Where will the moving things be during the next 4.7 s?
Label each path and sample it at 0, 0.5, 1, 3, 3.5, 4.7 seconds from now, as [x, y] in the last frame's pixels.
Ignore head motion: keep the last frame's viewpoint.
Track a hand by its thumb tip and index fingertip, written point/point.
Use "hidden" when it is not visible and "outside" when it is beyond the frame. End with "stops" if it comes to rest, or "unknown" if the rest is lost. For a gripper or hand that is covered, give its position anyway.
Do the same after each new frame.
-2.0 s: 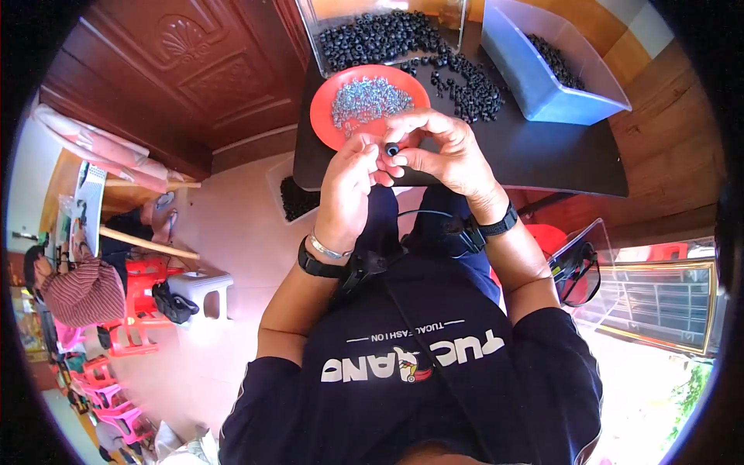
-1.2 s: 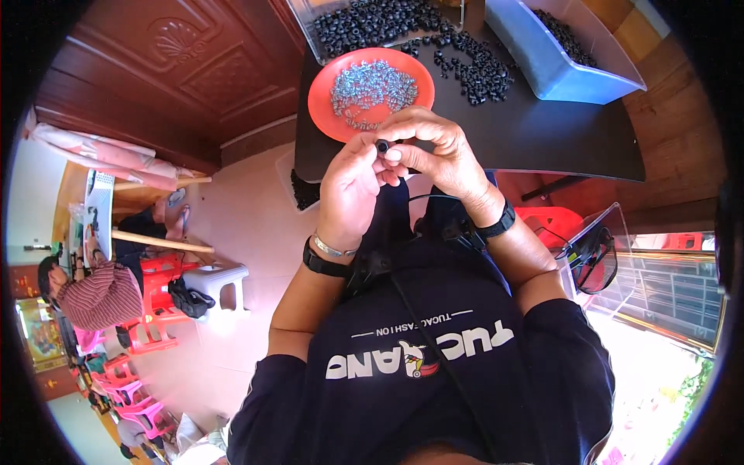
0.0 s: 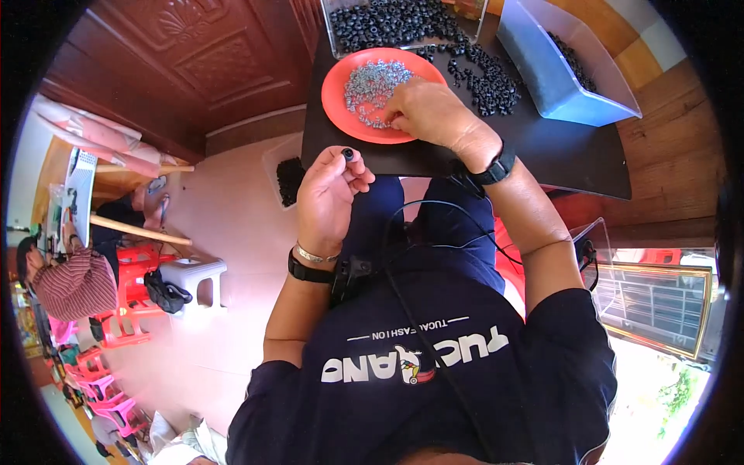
black plastic socket piece: [348, 153] [353, 155] [365, 150] [385, 154] [386, 157] [388, 163]
small silver metal insert: hidden hidden [394, 100] hidden hidden [398, 157]
left hand: [335, 156]/[351, 158] [340, 157]/[356, 160] [353, 152]/[369, 156] [368, 153]/[386, 157] [370, 154]/[383, 162] [375, 160]/[389, 166]
right hand: [398, 118]/[393, 114] [398, 103]/[395, 97] [399, 105]/[392, 98] [399, 148]/[393, 149] [399, 162]/[392, 151] [410, 155]/[401, 153]

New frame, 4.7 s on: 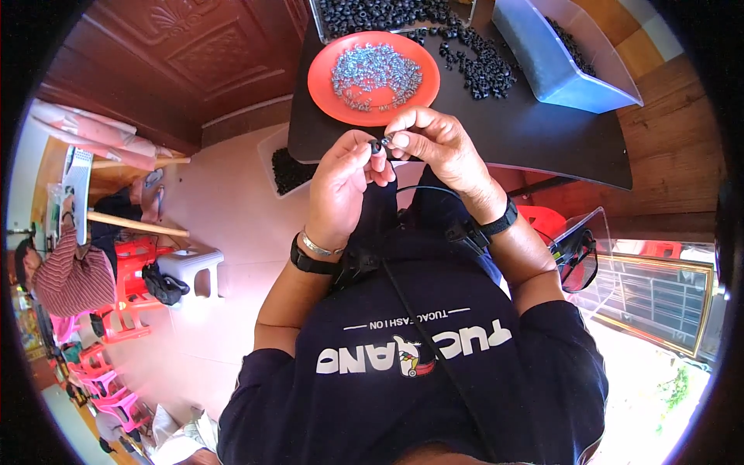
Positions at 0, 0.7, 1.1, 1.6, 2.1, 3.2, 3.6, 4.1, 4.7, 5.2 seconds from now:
black plastic socket piece: [374, 146] [377, 150] [379, 151] [386, 153] [376, 145] [372, 150] [364, 149] [362, 150] [386, 136] [386, 143]
small silver metal insert: [385, 141] [381, 146] [383, 149] [386, 153] [377, 145] [372, 150] [364, 149] [362, 150] [388, 137] [388, 143]
small black plastic cap: hidden hidden hidden hidden hidden hidden hidden [446, 56] [414, 106] [412, 120]
left hand: [360, 144]/[375, 150] [361, 145]/[378, 151] [365, 146]/[381, 153] [372, 150]/[388, 158] [361, 143]/[378, 153] [360, 151]/[379, 152] [349, 150]/[367, 152] [348, 149]/[366, 154] [369, 137]/[390, 137] [369, 139]/[390, 146]
right hand: [397, 138]/[388, 136] [393, 149]/[390, 143] [392, 152]/[392, 144] [394, 142]/[390, 134] [411, 143]/[407, 135] [416, 116]/[410, 104] [452, 65]/[450, 59] [449, 59]/[443, 55] [426, 106]/[410, 98] [421, 120]/[402, 108]

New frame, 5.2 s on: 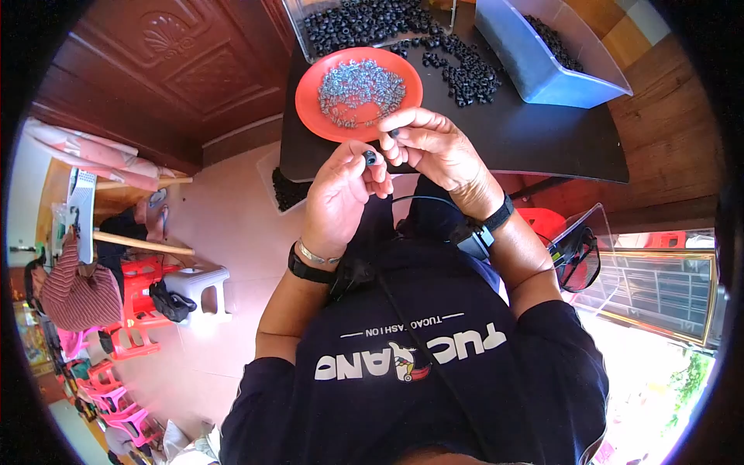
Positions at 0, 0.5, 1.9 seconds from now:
small black plastic cap: [394, 134] [388, 139] [369, 155]
right hand: [403, 133]/[383, 123] [399, 139]/[382, 129] [378, 160]/[365, 153]

